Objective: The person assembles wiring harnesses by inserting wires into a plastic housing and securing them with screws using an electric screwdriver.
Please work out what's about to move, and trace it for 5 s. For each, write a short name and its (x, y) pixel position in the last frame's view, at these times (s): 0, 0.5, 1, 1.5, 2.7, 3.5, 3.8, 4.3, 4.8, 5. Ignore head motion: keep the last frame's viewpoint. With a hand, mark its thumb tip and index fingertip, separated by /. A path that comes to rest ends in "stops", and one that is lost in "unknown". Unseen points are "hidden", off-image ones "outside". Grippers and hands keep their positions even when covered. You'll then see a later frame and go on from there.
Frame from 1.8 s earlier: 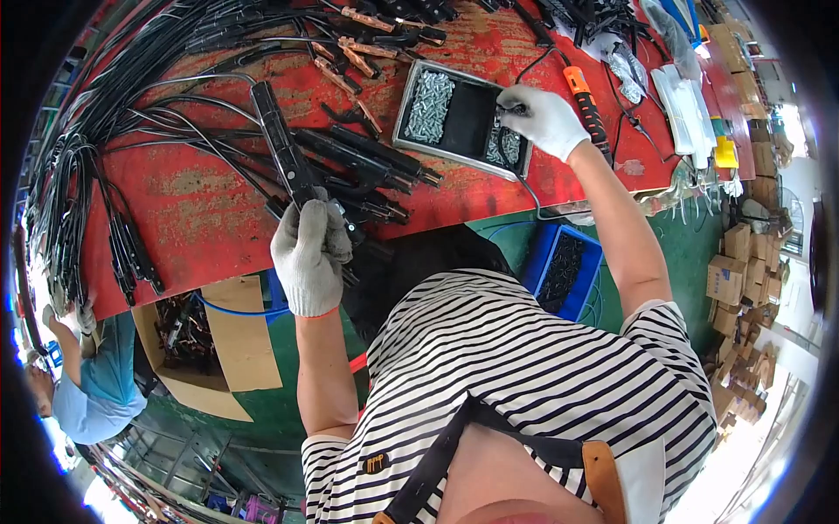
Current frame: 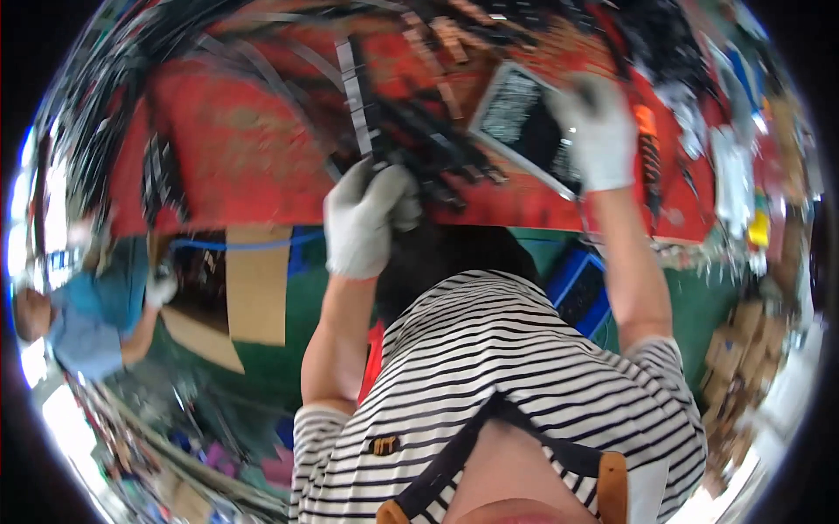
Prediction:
orange and black electric screwdriver: (649, 155) (651, 142) (711, 107) (546, 87) (532, 90) (530, 52) (510, 42) (502, 44) (500, 39) (495, 46)
black electrode holder with cable: (363, 124) (380, 122) (386, 121) (386, 122) (389, 125) (365, 115) (368, 123) (369, 125) (373, 131) (375, 136)
left hand: (393, 172)/(400, 174) (402, 166)/(406, 171) (406, 161)/(413, 162) (409, 165)/(413, 171) (409, 169)/(411, 176) (365, 144)/(387, 159) (370, 148)/(390, 164) (373, 150)/(387, 173) (377, 163)/(387, 186) (380, 170)/(387, 192)
right hand: (554, 113)/(567, 91) (637, 130)/(659, 130) (708, 97)/(705, 77) (562, 74)/(503, 4) (486, 118)/(440, 71) (529, 34)/outside outside (409, 88)/(413, 42) (420, 74)/(427, 26) (416, 61)/(430, 6)

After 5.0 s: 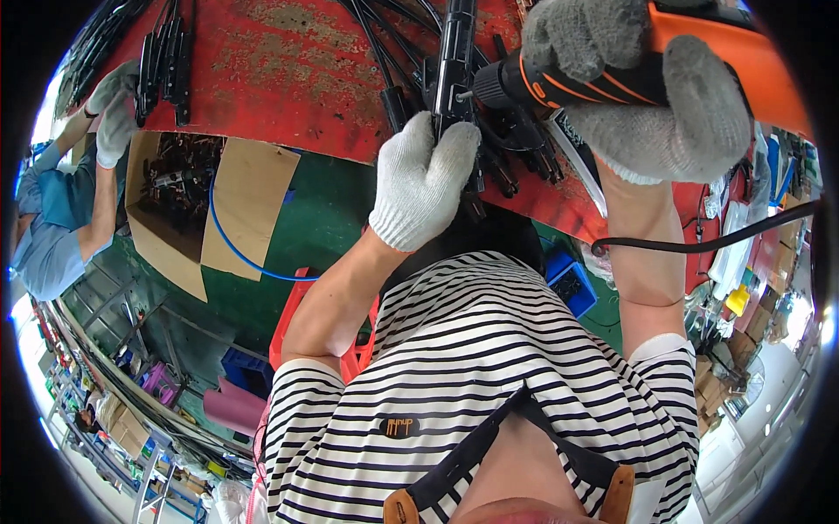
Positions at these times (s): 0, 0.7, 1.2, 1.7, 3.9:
orange and black electric screwdriver: (649, 73) (744, 125) (693, 192) hidden (718, 251)
black electrode holder with cable: (454, 85) (460, 91) (484, 94) (481, 89) hidden
left hand: (464, 126)/(457, 151) (499, 145)/(466, 165) (513, 146)/(481, 140) outside outside
right hand: (632, 63)/(658, 22) (784, 126)/(769, 89) (695, 180)/(701, 186) (686, 144)/(701, 140) (549, 48)/(526, 45)

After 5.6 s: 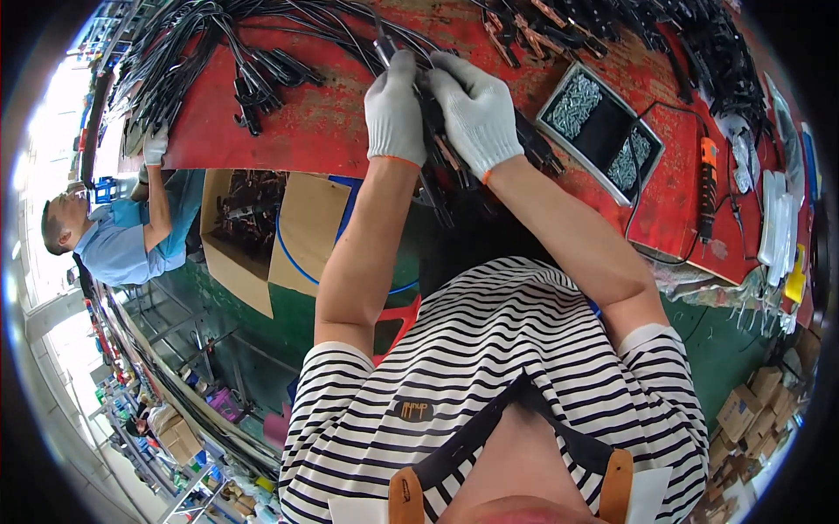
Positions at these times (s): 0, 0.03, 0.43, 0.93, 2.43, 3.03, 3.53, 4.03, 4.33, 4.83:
black electrode holder with cable: (419, 98) (426, 101) (425, 105) (417, 100) (399, 72) (433, 81) (438, 87) (440, 90) stops
left hand: (398, 57)/(422, 71) (403, 57)/(425, 72) (400, 61)/(424, 71) (388, 59)/(414, 70) (402, 111)/(426, 118) (442, 120)/(453, 123) (455, 138)/(458, 132) (470, 134)/(475, 140) stops
right hand: (437, 74)/(431, 64) (436, 72)/(432, 62) (441, 64)/(433, 58) (441, 67)/(429, 62) (397, 92)/(390, 85) (580, 111)/(577, 95) (572, 114)/(576, 110) (583, 116)/(577, 102) (591, 105)/(590, 99) (512, 100)/(511, 96)

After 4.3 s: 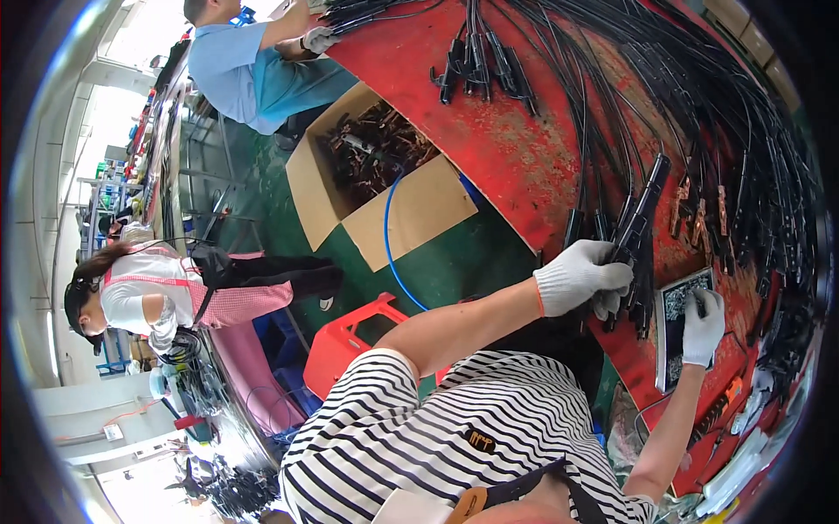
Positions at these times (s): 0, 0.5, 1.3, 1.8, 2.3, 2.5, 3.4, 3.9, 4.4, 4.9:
right hand: (696, 301)/(698, 296) (670, 272)/(670, 266) (632, 238)/(635, 235) (722, 305)/(714, 297) (672, 369)/(677, 363) (671, 370)/(675, 364) (644, 283)/(642, 268) (633, 278)/(628, 261) stops

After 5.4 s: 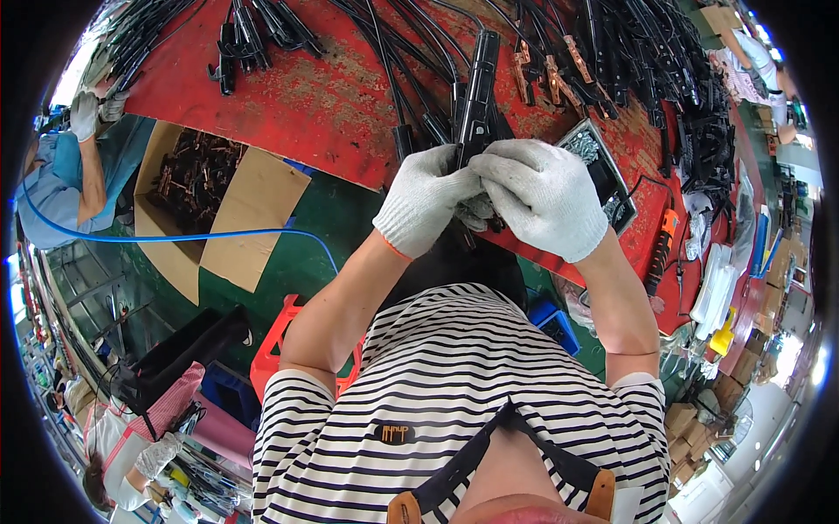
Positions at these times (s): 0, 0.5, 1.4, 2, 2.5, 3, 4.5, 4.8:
orange and black electric screwdriver: (662, 249) (662, 249) (668, 247) (732, 228) (650, 170) (641, 169) (638, 120) (635, 121)
left hand: (485, 172)/(485, 171) (490, 171)/(489, 173) (492, 173)/(488, 173) (495, 172)/(489, 166) (500, 175)/(494, 182) (505, 178)/(498, 185) (495, 159)/(488, 182) (499, 162)/(493, 182)
right hand: (494, 179)/(482, 163) (494, 168)/(487, 151) (660, 241)/(685, 242) (739, 225)/(741, 205) (685, 187)/(691, 100) (682, 169)/(683, 83) (677, 130)/(660, 68) (653, 123)/(626, 82)

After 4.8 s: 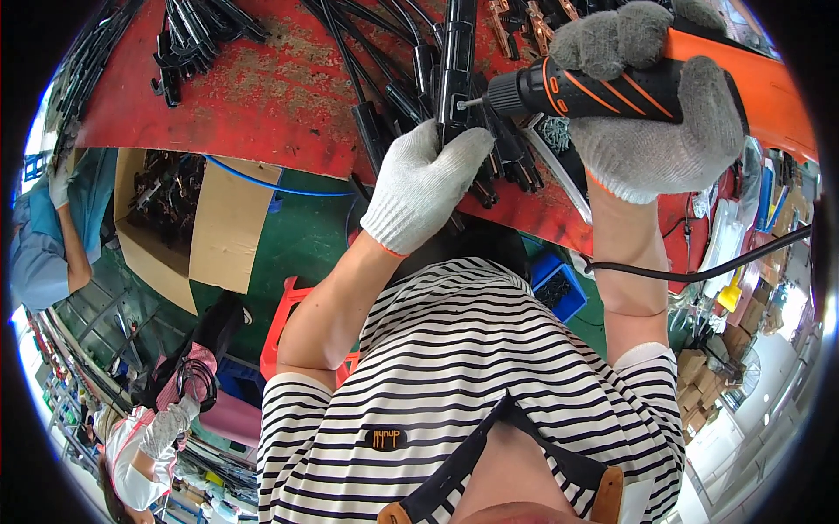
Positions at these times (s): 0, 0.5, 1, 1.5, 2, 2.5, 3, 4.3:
orange and black electric screwdriver: (655, 92) (647, 92) (641, 86) (741, 160) (679, 193) (671, 205) stops
black electrode holder with cable: (455, 89) (458, 90) (455, 92) (431, 110) (462, 117) (462, 117) (462, 117) hidden
black electrode holder with copper jaw and cable: hidden hidden hidden hidden hidden hidden (545, 16) (413, 79)
left hand: (480, 136)/(475, 158) (479, 138)/(470, 163) (472, 140)/(456, 160) (460, 157)/(452, 189) (436, 177)/(403, 176) (460, 135)/(462, 85) (388, 134)/(379, 114) outside
right hand: (672, 89)/(636, 35) (645, 76)/(588, 23) (645, 71)/(597, 14) (752, 134)/(742, 134) (672, 182)/(683, 189) (628, 85)/(640, 71) (531, 14)/(540, 10) (463, 56)/(437, 43)

